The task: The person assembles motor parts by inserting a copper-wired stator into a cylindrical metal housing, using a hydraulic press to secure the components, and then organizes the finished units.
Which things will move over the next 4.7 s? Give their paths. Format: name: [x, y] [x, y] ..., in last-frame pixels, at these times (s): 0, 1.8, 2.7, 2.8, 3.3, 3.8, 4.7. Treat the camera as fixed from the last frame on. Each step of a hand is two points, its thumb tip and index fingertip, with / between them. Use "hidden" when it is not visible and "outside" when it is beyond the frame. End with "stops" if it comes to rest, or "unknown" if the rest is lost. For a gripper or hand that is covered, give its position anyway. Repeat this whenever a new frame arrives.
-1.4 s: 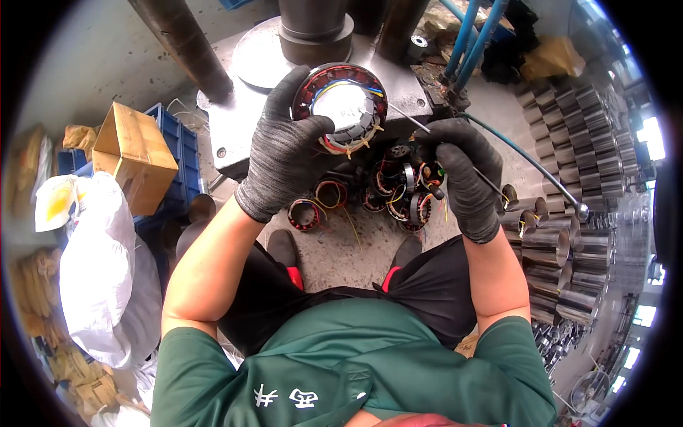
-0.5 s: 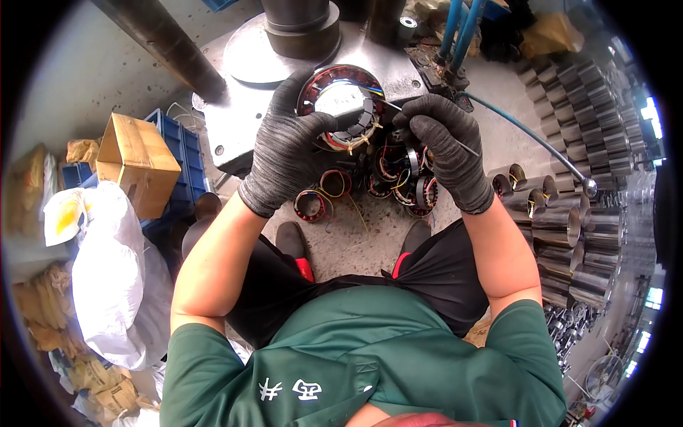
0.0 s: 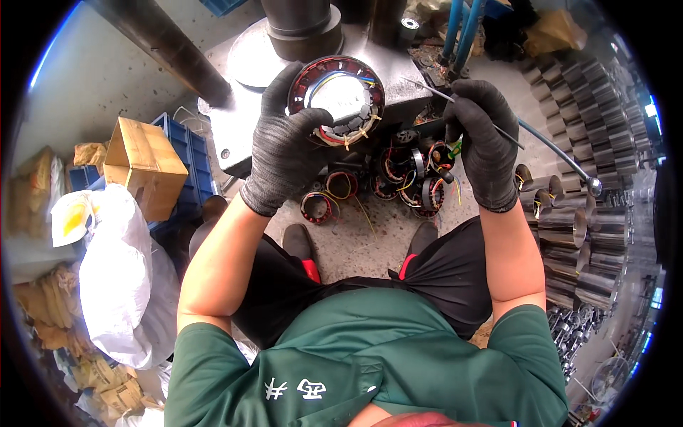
copper-wound stator ring: [336, 100] outside outside outside outside stops
thin metal rod tool: [464, 110] [400, 68] [390, 66] [395, 66] hidden hidden [399, 71]
blue press lever with ball knob: [539, 136] [539, 136] [539, 136] [539, 136] [539, 136] [539, 136] [527, 116]
left hand: [341, 142]/[329, 112] outside outside outside [231, 21]/[216, 1] [238, 299]/[233, 295] [225, 285]/[222, 287]
right hand: [462, 103]/[454, 90] [384, 84]/[396, 62] [379, 93]/[386, 73] [382, 93]/[388, 73] [406, 70]/[407, 53] [425, 124]/[417, 116] [579, 139]/[593, 129]

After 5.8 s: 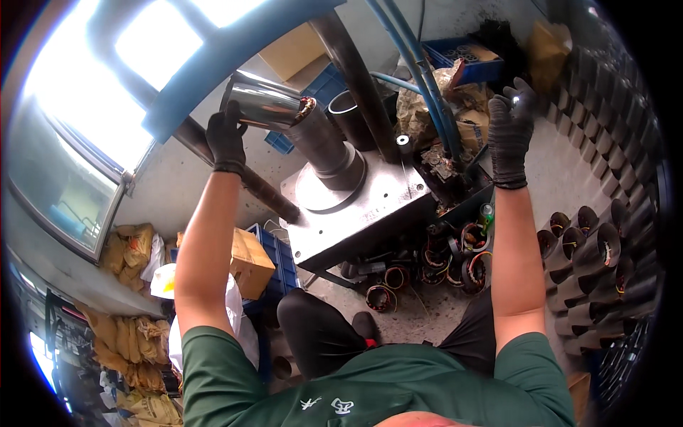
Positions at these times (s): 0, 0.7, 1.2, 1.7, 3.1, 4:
shiny steel cylindrical housing: [263, 102] [283, 91] [280, 93] [284, 94] stops
blue press lever with ball knob: [482, 149] [487, 148] [506, 152] [506, 156] [502, 206] [507, 201]
left hand: [230, 105]/[233, 113] [266, 74]/[257, 88] [264, 73]/[257, 91] [270, 75]/[259, 88] [340, 187]/[322, 174] [344, 182]/[324, 167]
right hand: [496, 100]/[512, 79] [503, 100]/[511, 86] [523, 96]/[522, 91] [523, 102]/[521, 98] [523, 252]/[533, 256] [533, 245]/[540, 248]

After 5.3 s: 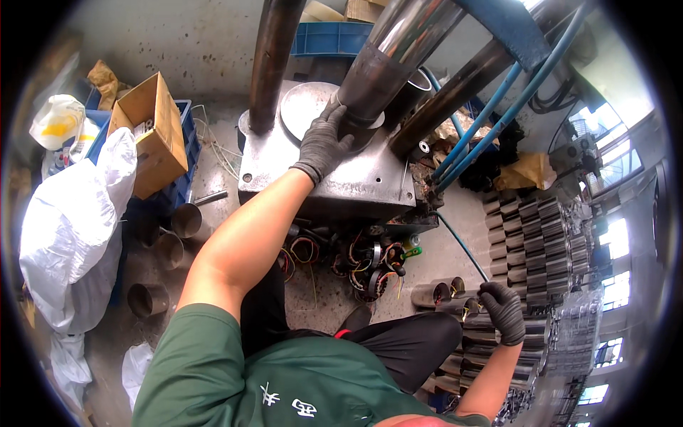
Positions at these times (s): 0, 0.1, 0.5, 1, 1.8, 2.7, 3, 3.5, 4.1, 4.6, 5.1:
blue press lever with ball knob: [465, 248] [469, 242] [491, 216] [461, 250] [459, 251] [460, 252] [461, 252] [462, 250] stops
right hand: [484, 294]/[483, 288] [500, 275]/[499, 266] [547, 194]/[547, 189] [474, 304]/[471, 299] [471, 307]/[469, 301] [472, 305]/[471, 302] [473, 306]/[470, 296] [475, 302]/[471, 294] [480, 299]/[476, 289] stops

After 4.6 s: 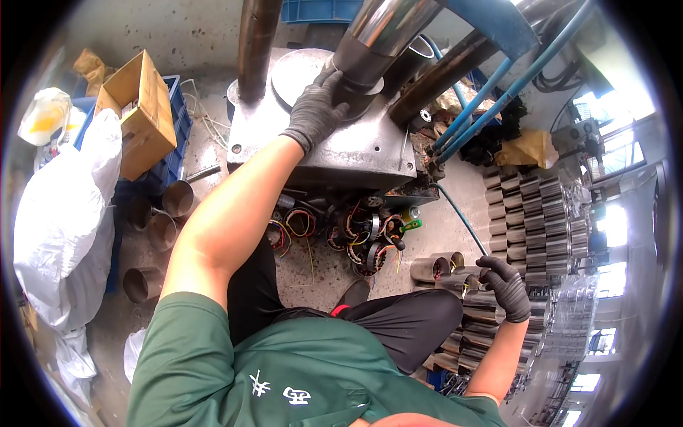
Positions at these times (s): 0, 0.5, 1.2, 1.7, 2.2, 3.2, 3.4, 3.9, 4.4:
blue press lever with ball knob: [464, 222] [465, 222] [465, 220] [487, 206] [480, 212] [496, 183] stops
right hand: [486, 275]/[481, 263] [485, 274]/[479, 264] [491, 269]/[485, 258] [542, 207]/[541, 201] [533, 218]/[528, 214] [552, 150]/[551, 148] stops

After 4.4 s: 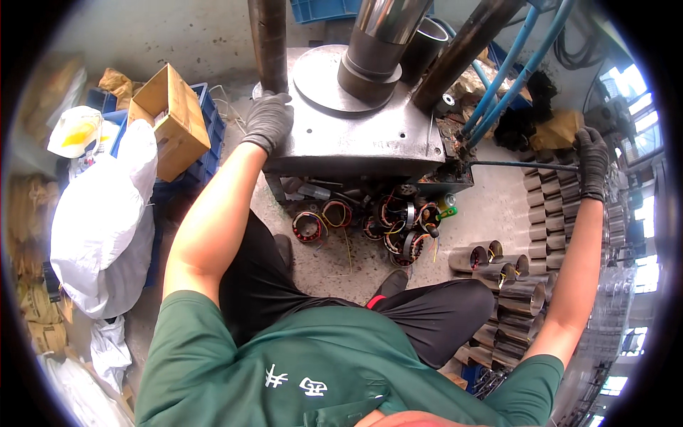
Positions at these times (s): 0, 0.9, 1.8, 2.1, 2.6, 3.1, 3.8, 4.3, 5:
shiny steel cylindrical housing: [392, 17] [392, 17] [390, 3] [396, 9] [392, 11] [431, 21] [413, 183] [412, 188] [550, 290]
dark metal guide sleeve: [374, 53] [374, 53] [374, 53] [374, 53] [374, 53] [384, 50] [380, 111] [381, 108] [359, 119]
blue press lever with ball knob: [527, 164] [519, 205] [507, 200] stops
left hand: [290, 104]/[288, 97] [292, 105]/[287, 90] [295, 107]/[290, 99] [286, 109]/[286, 100] [354, 206]/[364, 176] [383, 92]/[386, 81] [390, 95]/[388, 89] [403, 90]/[381, 80] [385, 74]/[366, 67]
right hand: [578, 129]/[578, 127] [559, 221]/[557, 218] outside outside outside [428, 29]/[424, 29] [431, 203]/[417, 181] [428, 204]/[416, 194] [544, 285]/[544, 271]

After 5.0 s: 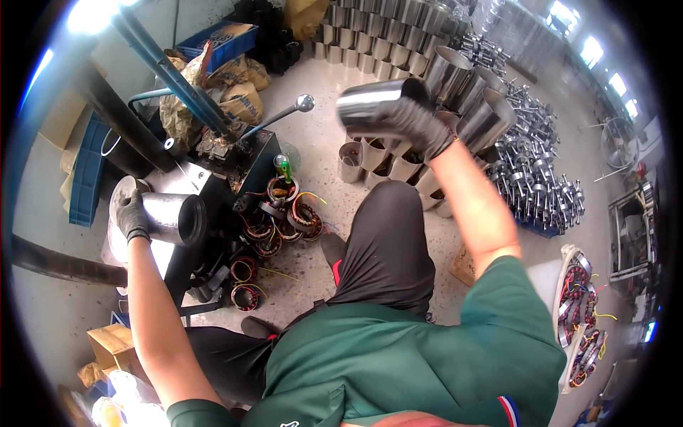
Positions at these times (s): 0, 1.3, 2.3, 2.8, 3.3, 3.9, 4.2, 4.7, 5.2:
dark metal guide sleeve: [171, 218] [171, 217] [107, 188] [101, 193] [103, 204] [93, 228] [94, 234] [97, 223] [108, 219]
copper-wound stator ring: [248, 297] [248, 297] [248, 297] [248, 297] [248, 297] hidden hidden hidden [206, 274]
left hand: [137, 188]/[132, 197] [152, 226]/[144, 233] [121, 195]/[130, 183] [114, 223]/[117, 222] [103, 239]/[110, 237] [98, 239]/[110, 234] [97, 244]/[112, 237] [101, 239]/[119, 236] [120, 239]/[129, 238]
right hand: [368, 114]/[358, 105] [199, 227]/[198, 207] [121, 204]/[117, 190] [89, 178]/[104, 165] [77, 167]/[75, 163] [275, 293]/[262, 295] [272, 293]/[258, 297] [247, 298]/[245, 294] [205, 275]/[205, 261]

